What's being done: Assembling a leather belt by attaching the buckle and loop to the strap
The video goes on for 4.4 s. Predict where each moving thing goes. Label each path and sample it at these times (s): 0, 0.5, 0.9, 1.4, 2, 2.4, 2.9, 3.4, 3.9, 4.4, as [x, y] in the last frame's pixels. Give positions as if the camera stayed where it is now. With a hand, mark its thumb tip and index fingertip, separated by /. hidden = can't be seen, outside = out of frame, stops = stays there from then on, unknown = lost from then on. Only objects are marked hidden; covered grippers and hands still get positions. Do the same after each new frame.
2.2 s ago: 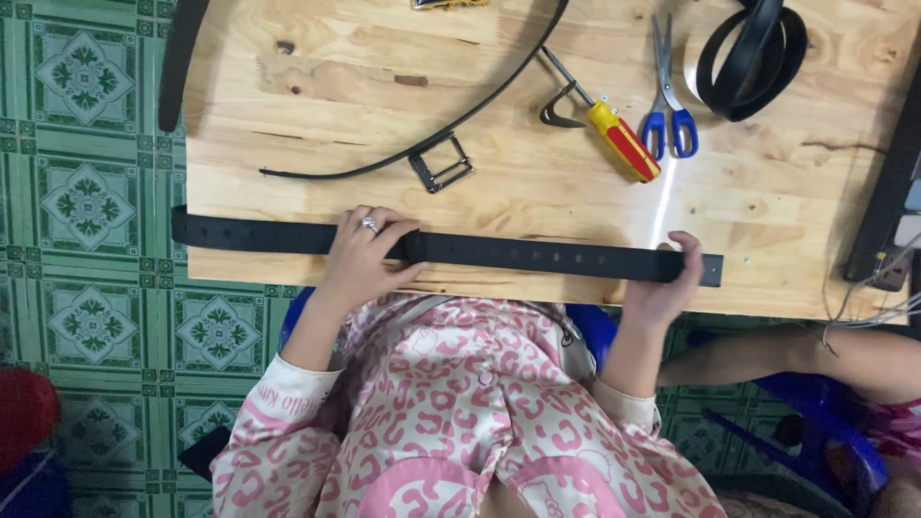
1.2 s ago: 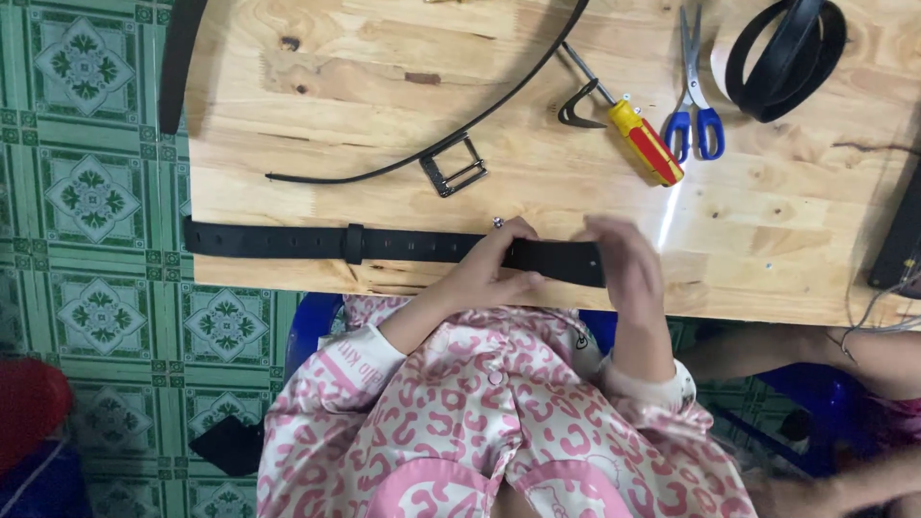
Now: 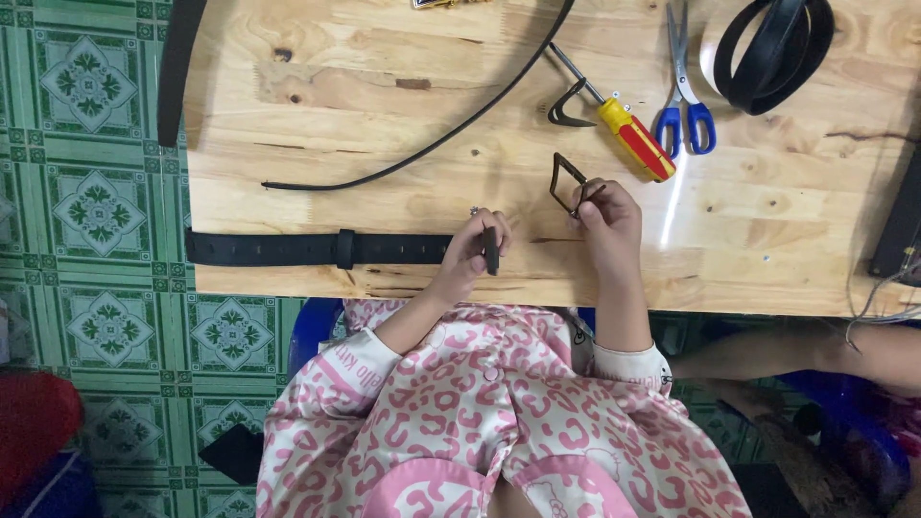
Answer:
black leather belt strap with keeper loop: [396, 248] [408, 252] stops
metal belt buckle: [570, 186] [605, 184] [590, 193] [602, 204] [594, 185] [583, 207] [557, 204] [567, 200] stops
small folded leather tab: [566, 109] [566, 109] [566, 109] [566, 109] [566, 109] [566, 109] [566, 109] [566, 109] [566, 109] [557, 225]
left hand: [482, 266]/[499, 245] [540, 267]/[535, 246] [551, 275]/[546, 249] [558, 283]/[563, 249] [554, 273]/[555, 244] [548, 275]/[548, 250] [553, 281]/[562, 245] [552, 275]/[556, 249] [547, 265]/[545, 250] [522, 263]/[528, 254]
right hand: [581, 201]/[585, 196] [631, 191]/[616, 196] [644, 187]/[620, 194] [664, 188]/[639, 188] [647, 180]/[625, 161] [616, 196]/[612, 170] [566, 190]/[562, 169] [621, 194]/[627, 168] [591, 147]/[600, 122] [553, 244]/[565, 227]

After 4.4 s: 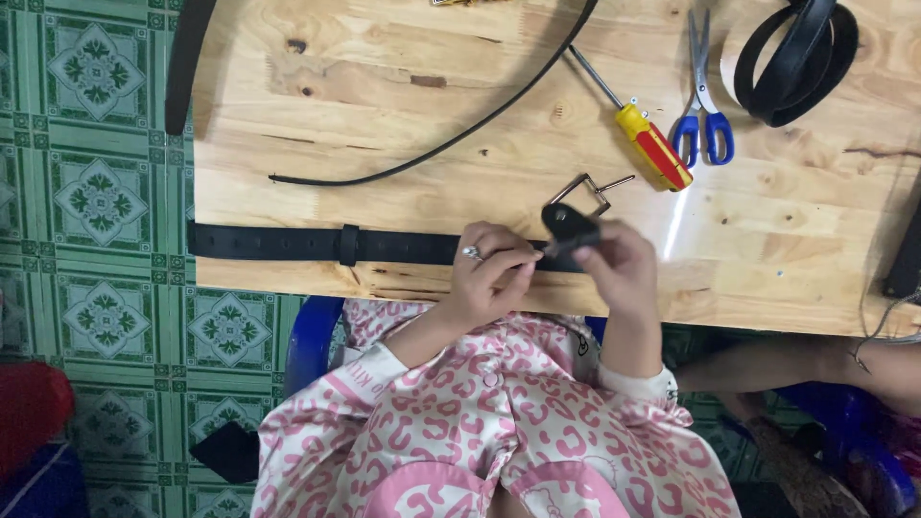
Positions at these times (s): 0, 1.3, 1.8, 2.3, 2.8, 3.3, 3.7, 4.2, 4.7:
metal belt buckle: [578, 200] [614, 197] [861, 278] [560, 290] [553, 306] [541, 329] [582, 309] [535, 318] [544, 315]
small folded leather tab: [568, 230] [498, 254] [500, 266] [518, 282] [513, 317] [509, 311] [509, 331] [534, 359] [517, 337]
left hand: [535, 267]/[542, 257] [500, 272]/[496, 248] [500, 285]/[493, 261] [516, 305]/[514, 284] [519, 329]/[520, 323] [506, 326]/[516, 326] [492, 352]/[514, 348] [506, 370]/[521, 368] [505, 346]/[485, 333]
right hand: [566, 249]/[578, 232] [646, 212]/[637, 213] [850, 301]/[845, 288] [608, 282]/[600, 280] [569, 269]/[550, 275] [551, 281]/[536, 292] [551, 289]/[533, 293] [568, 278]/[558, 278] [589, 286]/[577, 283]

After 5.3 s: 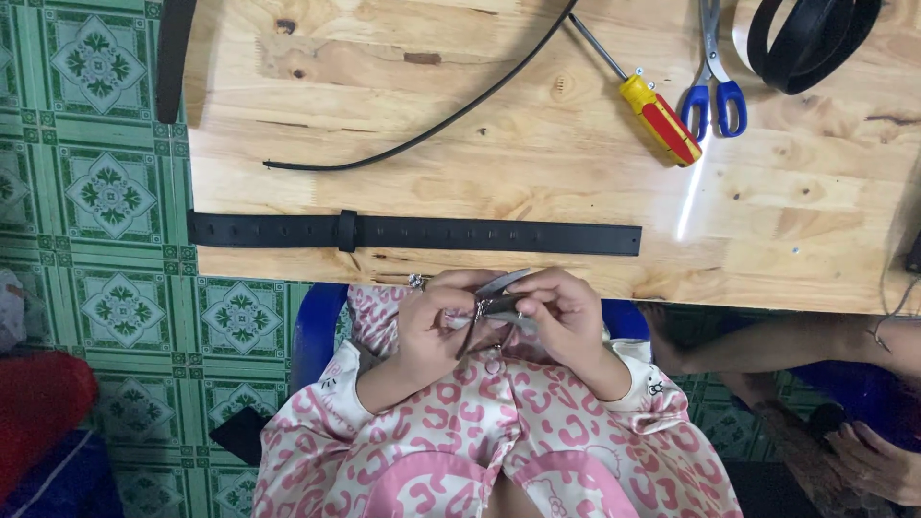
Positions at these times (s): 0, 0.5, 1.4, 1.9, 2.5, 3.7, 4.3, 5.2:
metal belt buckle: [489, 319] [482, 316] [609, 233] [612, 261] [564, 276] [538, 302] [556, 313] [556, 301]
small folded leather tab: [499, 292] [487, 286] [491, 283] [500, 304] [484, 323] [494, 358] [499, 333] [503, 338]
left hand: [500, 317]/[478, 305] [496, 310]/[460, 283] [491, 311]/[486, 299] [478, 323]/[485, 311] [491, 301]/[478, 312] [511, 333]/[507, 351] [503, 344]/[500, 303] [497, 371]/[517, 359]
right hand: [518, 300]/[512, 284] [510, 316]/[507, 281] [618, 235]/[611, 209] [607, 247]/[594, 221] [557, 269]/[532, 249] [520, 322]/[511, 310] [544, 310]/[536, 301] [542, 292]/[537, 293]

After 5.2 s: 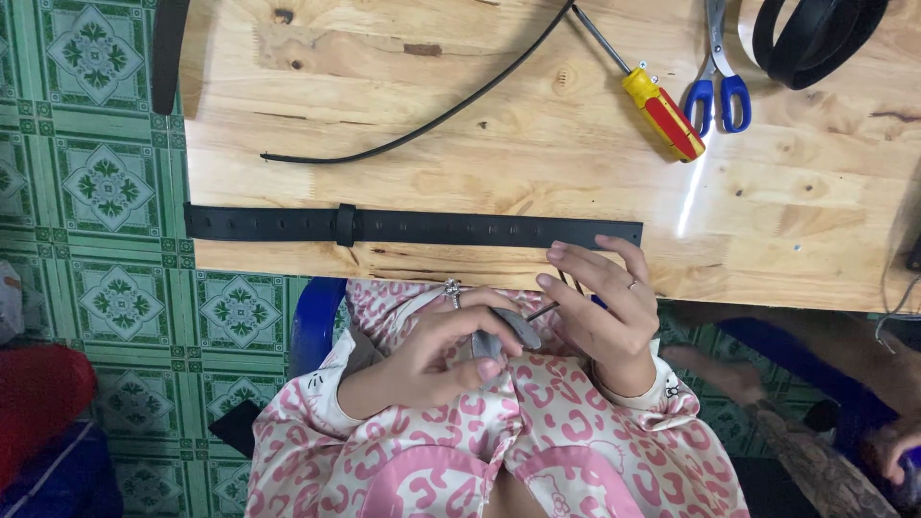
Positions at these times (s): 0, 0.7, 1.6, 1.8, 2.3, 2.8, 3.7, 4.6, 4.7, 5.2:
metal belt buckle: [557, 295] [564, 306] [550, 329] [555, 339] [569, 310] [570, 321] [562, 272] [554, 289] [549, 289] [551, 278]
small folded leather tab: [502, 332] [518, 330] [495, 324] [492, 324] [475, 315] [487, 318] [486, 317] [484, 319] [490, 319] [493, 319]
left hand: [496, 366]/[516, 354] [515, 380]/[528, 352] [518, 348]/[503, 313] [514, 333]/[514, 296] [490, 318]/[488, 296] [512, 325]/[505, 301] [515, 330]/[504, 305] [514, 334]/[496, 308] [520, 331]/[500, 306] [519, 342]/[500, 296]
right hand: [543, 286]/[538, 287] [543, 297]/[531, 303] [540, 353]/[556, 298] [584, 334]/[551, 290] [620, 343]/[564, 259] [557, 310]/[572, 276] [537, 310]/[572, 279] [538, 319]/[576, 285] [534, 323]/[568, 283] [544, 308]/[571, 261]

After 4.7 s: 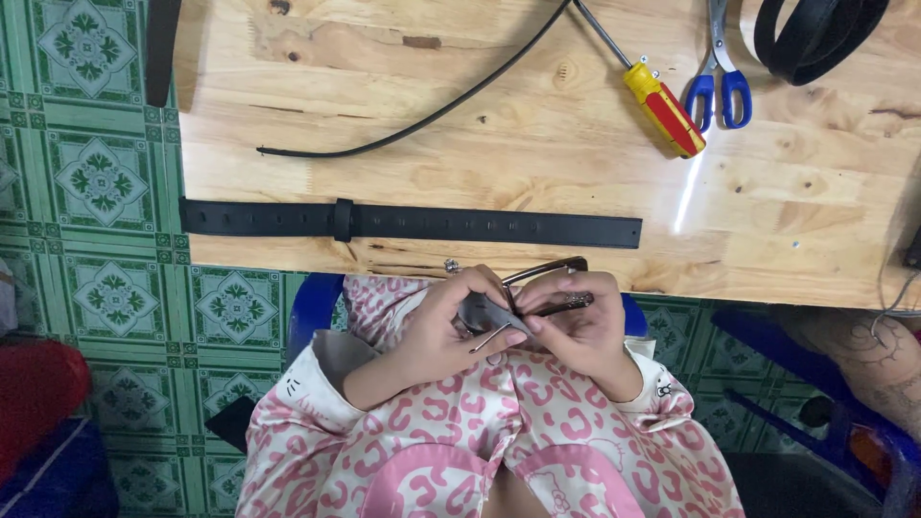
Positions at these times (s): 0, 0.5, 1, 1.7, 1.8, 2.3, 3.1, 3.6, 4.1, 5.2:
metal belt buckle: [548, 286] [550, 275] [566, 276] [571, 267] [576, 268] [580, 276] [574, 276] [537, 275] [532, 299] [524, 292]
left hand: [520, 329]/[499, 303] [519, 340]/[499, 293] [512, 336]/[507, 297] [518, 321]/[522, 279] [519, 318]/[522, 278] [515, 318]/[524, 280] [517, 324]/[521, 280] [514, 329]/[508, 287] [515, 332]/[498, 290] [509, 317]/[513, 279]
right hand: [533, 320]/[568, 280] [544, 305]/[571, 258] [544, 314]/[591, 261] [547, 297]/[594, 267] [549, 296]/[596, 269] [548, 304]/[600, 278] [538, 310]/[594, 277] [552, 285]/[551, 235] [541, 298]/[514, 239] [520, 301]/[506, 254]

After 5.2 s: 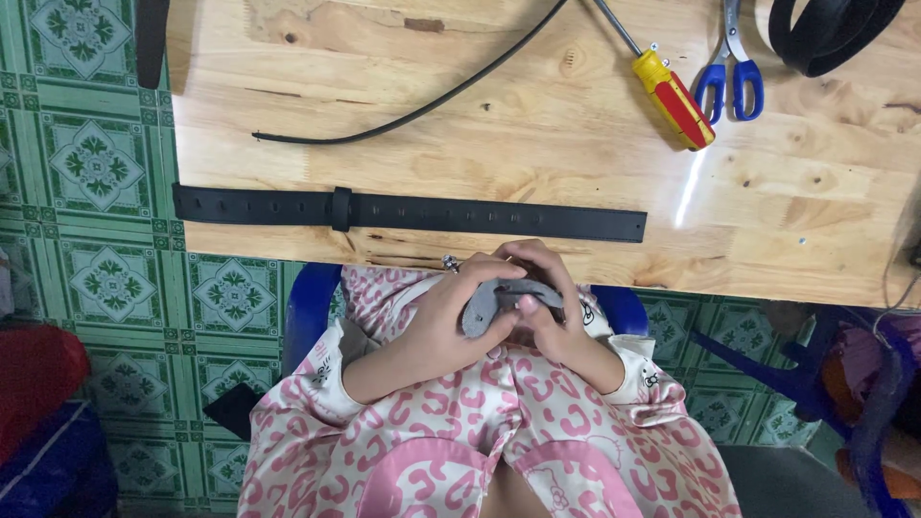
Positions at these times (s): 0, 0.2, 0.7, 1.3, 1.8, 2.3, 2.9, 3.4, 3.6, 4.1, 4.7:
metal belt buckle: [530, 285] [532, 282] [544, 278] [536, 275] [539, 278] [532, 300] [639, 239] [653, 180] [644, 176] [654, 176] [654, 176]
small folded leather tab: [501, 299] [511, 297] [537, 288] [531, 299] [524, 293] [487, 303] [446, 258] [472, 244] [477, 246] [507, 264] [606, 237]
left hand: [514, 310]/[519, 272] [508, 307]/[525, 270] [507, 325]/[518, 272] [510, 317]/[510, 311] [505, 313]/[498, 317] [474, 293]/[465, 280] [450, 241]/[442, 240] [478, 246]/[477, 230] [484, 248]/[483, 228] [521, 261]/[530, 245] [590, 242]/[617, 236]
right hand: [525, 294]/[512, 246] [532, 292]/[515, 247] [522, 302]/[487, 271] [559, 278]/[497, 263] [572, 264]/[507, 265] [516, 331]/[494, 268] [623, 220]/[598, 215] [605, 192]/[657, 154] [588, 196]/[659, 141] [528, 285]/[537, 240] [594, 240]/[612, 226]

